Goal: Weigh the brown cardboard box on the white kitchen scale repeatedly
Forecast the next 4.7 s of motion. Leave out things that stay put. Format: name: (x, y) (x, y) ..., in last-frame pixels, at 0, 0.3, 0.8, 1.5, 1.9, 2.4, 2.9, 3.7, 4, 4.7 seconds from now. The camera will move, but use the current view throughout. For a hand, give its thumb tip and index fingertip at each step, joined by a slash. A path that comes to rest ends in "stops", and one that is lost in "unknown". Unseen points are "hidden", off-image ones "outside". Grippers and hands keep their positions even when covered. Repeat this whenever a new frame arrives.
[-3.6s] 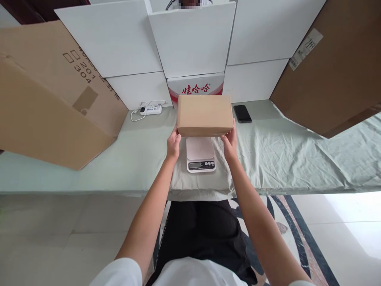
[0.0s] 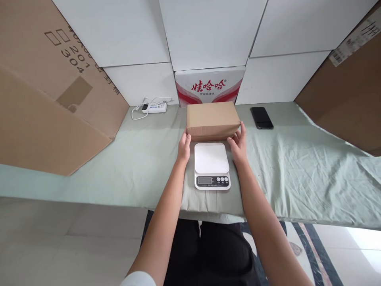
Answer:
brown cardboard box: (213, 121) (216, 119) (219, 142) (213, 112) (211, 120) (211, 120) (211, 115) (218, 145) (216, 143) (213, 122)
left hand: (189, 133)/(191, 126) (184, 149)/(189, 135) (186, 168)/(188, 149) (186, 135)/(188, 122) (189, 132)/(189, 124) (185, 130)/(185, 124) (185, 133)/(188, 124) (183, 165)/(184, 148) (184, 163)/(188, 149) unknown
right hand: (228, 139)/(240, 122) (234, 152)/(254, 131) (237, 164)/(256, 147) (232, 133)/(245, 112) (228, 132)/(236, 119) (229, 132)/(241, 118) (225, 135)/(242, 114) (242, 166)/(254, 148) (241, 163)/(250, 143) (229, 134)/(240, 114)

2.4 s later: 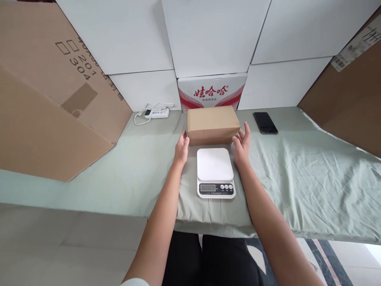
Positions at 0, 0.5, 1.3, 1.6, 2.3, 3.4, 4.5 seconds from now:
brown cardboard box: (213, 125) (213, 120) (222, 150) (219, 149) (215, 127) (218, 126) (222, 147)
left hand: (188, 135)/(187, 129) (187, 138)/(190, 129) (185, 172)/(186, 154) (187, 170)/(190, 154) unknown
right hand: (233, 137)/(244, 123) (229, 140)/(245, 119) (248, 172)/(259, 154) (247, 169)/(255, 148) (233, 140)/(243, 119) (240, 133)/(238, 120) (254, 156)/(250, 145)

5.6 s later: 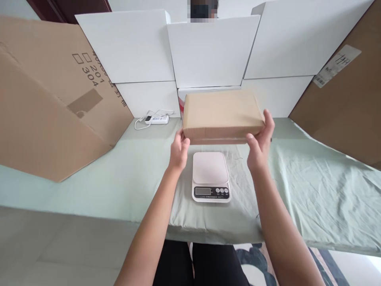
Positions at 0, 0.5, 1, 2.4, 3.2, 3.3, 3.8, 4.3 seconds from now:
brown cardboard box: (222, 117) (216, 131) (215, 132) (218, 147) (218, 152) (222, 145) (215, 129) (215, 132)
left hand: (189, 140)/(190, 128) (193, 139)/(194, 132) (193, 137)/(193, 133) (181, 172)/(187, 157) (179, 176)/(187, 158) (176, 171)/(186, 152) (187, 140)/(191, 138) (187, 139)/(192, 137)
right hand: (245, 139)/(261, 113) (228, 142)/(242, 128) (230, 141)/(238, 132) (237, 172)/(256, 150) (244, 171)/(254, 150) (249, 165)/(261, 141) (227, 143)/(241, 126) (232, 139)/(234, 129)

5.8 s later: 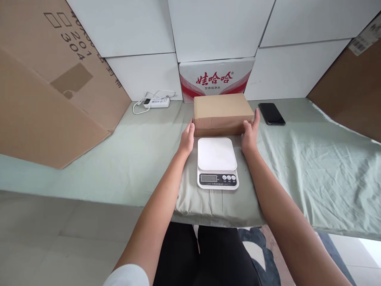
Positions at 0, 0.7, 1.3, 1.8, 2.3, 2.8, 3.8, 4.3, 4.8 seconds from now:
brown cardboard box: (223, 114) (226, 111) (228, 136) (228, 136) (234, 121) (220, 115) stops
left hand: (192, 121)/(197, 119) (187, 129)/(193, 117) (175, 163)/(181, 140) (181, 159)/(193, 143) (179, 145)/(191, 127) (187, 118)/(194, 117) (183, 116)/(190, 114) (186, 116)/(194, 114) (187, 117)/(194, 114)
right hand: (243, 120)/(252, 108) (248, 127)/(253, 112) (260, 163)/(270, 143) (250, 167)/(260, 155) (255, 153)/(284, 119) (234, 126)/(252, 108) (227, 169)/(246, 143) (248, 121)/(251, 113) unknown

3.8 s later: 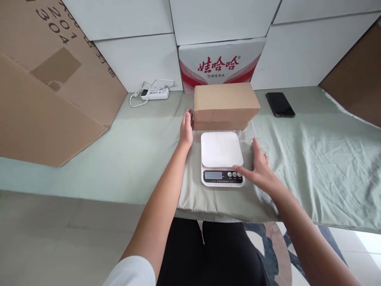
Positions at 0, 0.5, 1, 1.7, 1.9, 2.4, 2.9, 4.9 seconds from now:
brown cardboard box: (225, 106) (225, 106) (225, 106) (226, 105) (228, 104) (239, 108) (235, 133) (234, 131)
left hand: (184, 108)/(192, 106) (188, 109)/(196, 106) (189, 110)/(196, 106) (190, 110)/(196, 107) (193, 112)/(201, 109) (185, 138)/(195, 123) (186, 156)/(195, 138) (178, 119)/(185, 116)
right hand: (232, 165)/(253, 137) (256, 113)/(259, 104) unknown

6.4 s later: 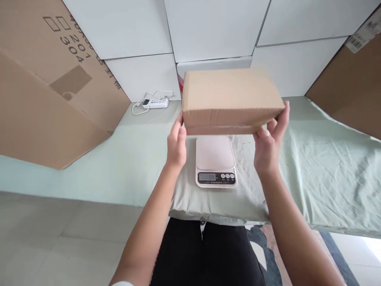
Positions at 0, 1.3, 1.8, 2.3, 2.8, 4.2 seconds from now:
brown cardboard box: (230, 102) (218, 112) (219, 111) (230, 127) (226, 135) (226, 133)
left hand: (183, 127)/(188, 111) (179, 119)/(182, 114) (190, 121)/(195, 116) (185, 156)/(190, 133) (185, 163)/(190, 143) (180, 159)/(185, 143)
right hand: (257, 136)/(282, 102) (240, 126)/(254, 107) (233, 124)/(246, 104) (249, 154)/(278, 128) (245, 162)/(270, 139) (256, 159)/(261, 140)

